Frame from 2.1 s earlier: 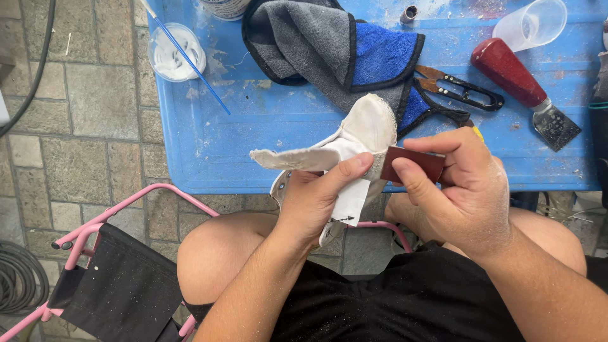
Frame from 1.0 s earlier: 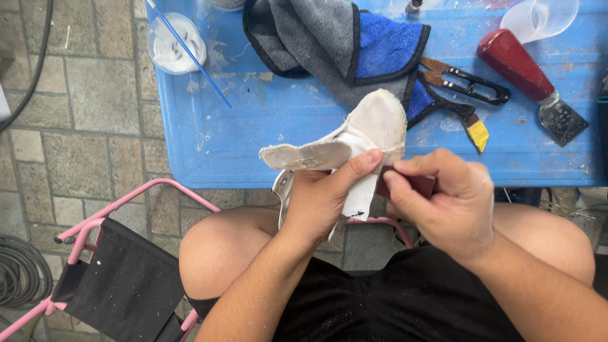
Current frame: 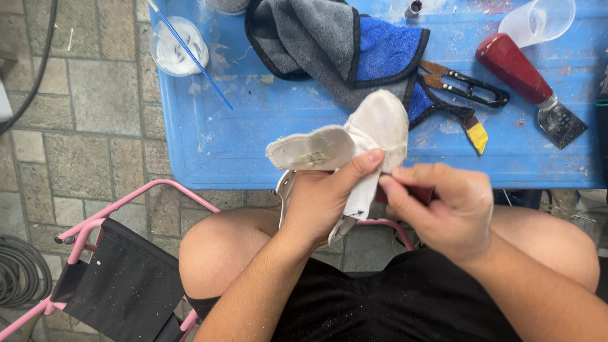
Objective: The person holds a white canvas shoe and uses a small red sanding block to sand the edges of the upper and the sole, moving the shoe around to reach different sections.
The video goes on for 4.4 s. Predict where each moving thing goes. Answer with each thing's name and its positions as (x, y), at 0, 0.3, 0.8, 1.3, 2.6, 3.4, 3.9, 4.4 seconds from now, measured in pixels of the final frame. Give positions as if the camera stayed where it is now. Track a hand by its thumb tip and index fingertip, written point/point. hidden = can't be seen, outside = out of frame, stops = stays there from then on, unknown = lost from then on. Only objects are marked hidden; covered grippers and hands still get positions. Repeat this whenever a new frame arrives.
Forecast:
white canvas shoe: (357, 150) (355, 147) (357, 145) (359, 150) (346, 147) (341, 139) (343, 139) (345, 137)
small red sanding block: (409, 192) (406, 195) (417, 176) (417, 178) (402, 176) (391, 191) (392, 196) (406, 172)
left hand: (374, 153)/(374, 145) (371, 150)/(372, 141) (371, 152)/(372, 145) (374, 157)/(376, 148) (359, 175)/(363, 147) (347, 157)/(349, 134) (349, 157)/(352, 138) (351, 156)/(356, 139)
right hand: (391, 174)/(404, 164) (390, 179)/(398, 170) (394, 179)/(403, 172) (392, 170)/(399, 165) (383, 172)/(396, 165) (375, 178)/(386, 167) (373, 179)/(385, 171) (383, 173)/(394, 163)

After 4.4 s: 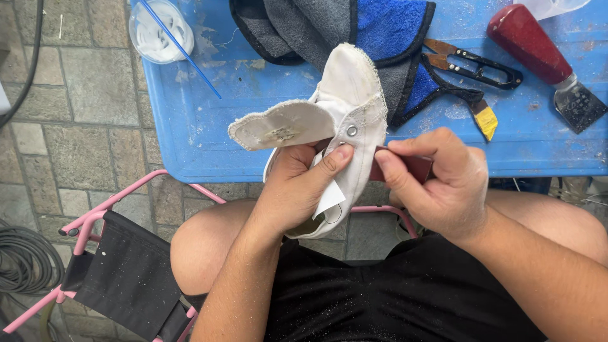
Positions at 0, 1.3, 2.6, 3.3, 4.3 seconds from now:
small red sanding block: (404, 167) (390, 180) (378, 204) (390, 185) (379, 207)
right hand: (379, 169)/(391, 158) (367, 184)/(374, 174) (362, 189)/(369, 180) (365, 183)/(375, 171) (359, 190)/(369, 179)

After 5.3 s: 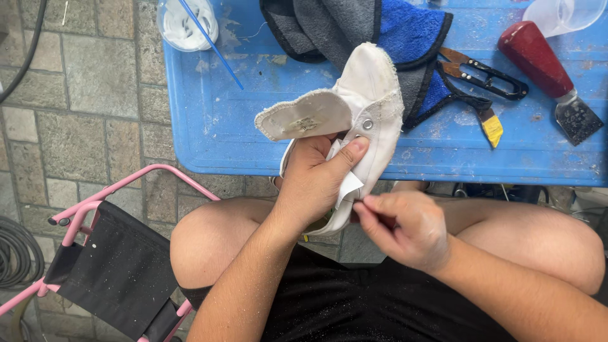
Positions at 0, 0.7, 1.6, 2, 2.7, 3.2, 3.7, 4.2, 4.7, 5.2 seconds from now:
white canvas shoe: (353, 131) (346, 121) (375, 104) (384, 109) (387, 108) (393, 111) (392, 112) (390, 117) (385, 116) (389, 120)
small red sanding block: (378, 217) (400, 207) (412, 177) (414, 171) (415, 194) (397, 205) (425, 182) (419, 184) (406, 206) (403, 211)
left hand: (362, 141)/(366, 127) (342, 135)/(360, 117) (370, 163)/(374, 147) (383, 165)/(382, 158) (385, 166)/(386, 152) (387, 166)/(385, 153) (387, 170)/(385, 161) (389, 169)/(386, 159) stops
right hand: (362, 203)/(374, 194) (388, 201)/(397, 190) (403, 179)/(408, 150) (403, 172)/(414, 151) (395, 179)/(405, 170) (393, 182)/(404, 179) (397, 179)/(411, 177) (400, 178)/(407, 180) (392, 189)/(401, 187) (392, 189)/(402, 185)

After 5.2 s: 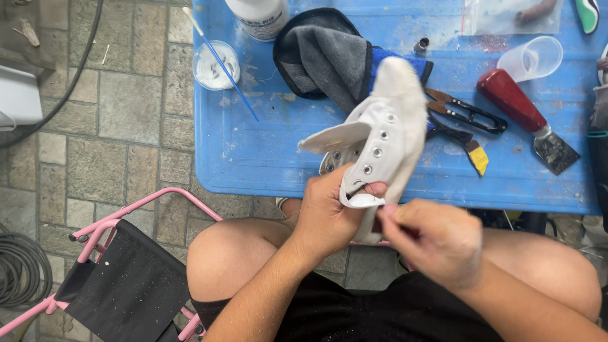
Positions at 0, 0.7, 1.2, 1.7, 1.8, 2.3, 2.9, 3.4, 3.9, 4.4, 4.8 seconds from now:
white canvas shoe: (383, 144) (384, 146) (381, 145) (382, 144) (382, 146) (386, 151) (383, 150) (381, 150) (374, 111) (382, 108) (379, 105)
small red sanding block: (399, 226) (405, 220) (401, 223) (400, 222) (410, 216) (402, 229) (413, 217) (424, 196) (433, 185) (414, 184) (407, 188)
left hand: (383, 185)/(381, 175) (383, 185)/(382, 179) (382, 182)/(381, 173) (377, 182)/(381, 173) (378, 181)/(381, 174) (383, 180)/(382, 170) (382, 179)/(380, 171) (378, 208)/(379, 158) (373, 174)/(370, 169) (384, 169)/(385, 161) (379, 159)/(378, 166)
right hand: (389, 207)/(397, 202) (396, 204)/(402, 207) (393, 205)/(399, 213) (389, 205)/(396, 205) (391, 201)/(396, 201) (391, 207)/(398, 206) (385, 211)/(392, 213) (422, 192)/(425, 173) (420, 195)/(431, 167) (403, 196)/(409, 169) (396, 191)/(399, 177)

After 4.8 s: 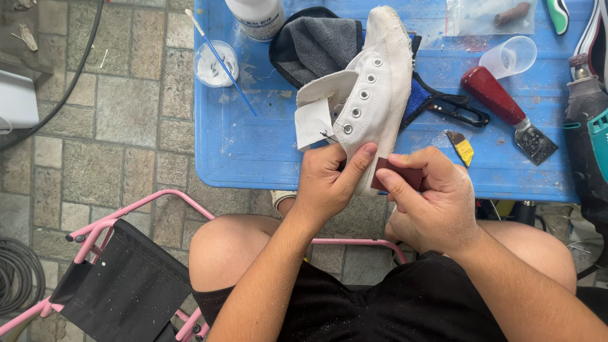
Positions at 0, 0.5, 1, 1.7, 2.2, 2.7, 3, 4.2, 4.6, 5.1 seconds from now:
small red sanding block: (398, 176) (394, 179) (389, 192) (392, 172) (384, 203) (386, 194) (385, 194) (382, 195) (381, 198) (389, 189)
left hand: (371, 149)/(371, 157) (369, 150)/(353, 173) (369, 148)/(357, 169) (373, 155)/(353, 177) (373, 151)/(354, 175) (372, 146)/(354, 169) (371, 143)/(354, 168) (369, 141)/(356, 165) (369, 139)/(354, 164) (372, 143)/(360, 164)
right hand: (387, 179)/(390, 166) (379, 177)/(386, 174) (377, 176)/(384, 175) (380, 175)/(390, 174) (372, 183)/(384, 181) (375, 185)/(387, 182) (370, 193)/(383, 189) (363, 194)/(376, 191) (366, 191)/(377, 186) (373, 179)/(381, 177)

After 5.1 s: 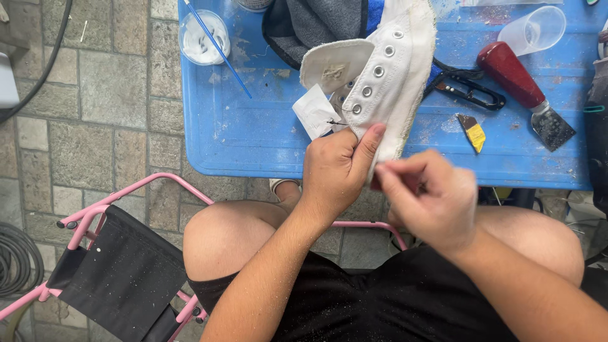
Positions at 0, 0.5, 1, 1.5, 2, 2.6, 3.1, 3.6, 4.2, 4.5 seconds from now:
white canvas shoe: (384, 80) (383, 84) (380, 76) (381, 80) (384, 102) (370, 312) (348, 258) (342, 250) stops
small red sanding block: (397, 181) (389, 203) (395, 188) (390, 196) (432, 186) (446, 315) (391, 292) (395, 285) (390, 289) (387, 291)
left hand: (381, 131)/(366, 153) (382, 131)/(365, 154) (375, 127)/(357, 155) (378, 136)/(355, 162) (395, 199)/(376, 174) (376, 339)/(381, 332) (359, 263)/(356, 277) (362, 258)/(358, 273) (358, 248)/(354, 269) (356, 245)/(358, 263)
right hand: (380, 170)/(389, 168) (375, 188)/(385, 184) (373, 183)/(385, 182) (378, 183)/(387, 178) (430, 175)/(439, 164) (455, 315)/(452, 297) (385, 293)/(385, 279) (379, 281)/(387, 276) (377, 278)/(384, 275) (377, 276)/(384, 274)

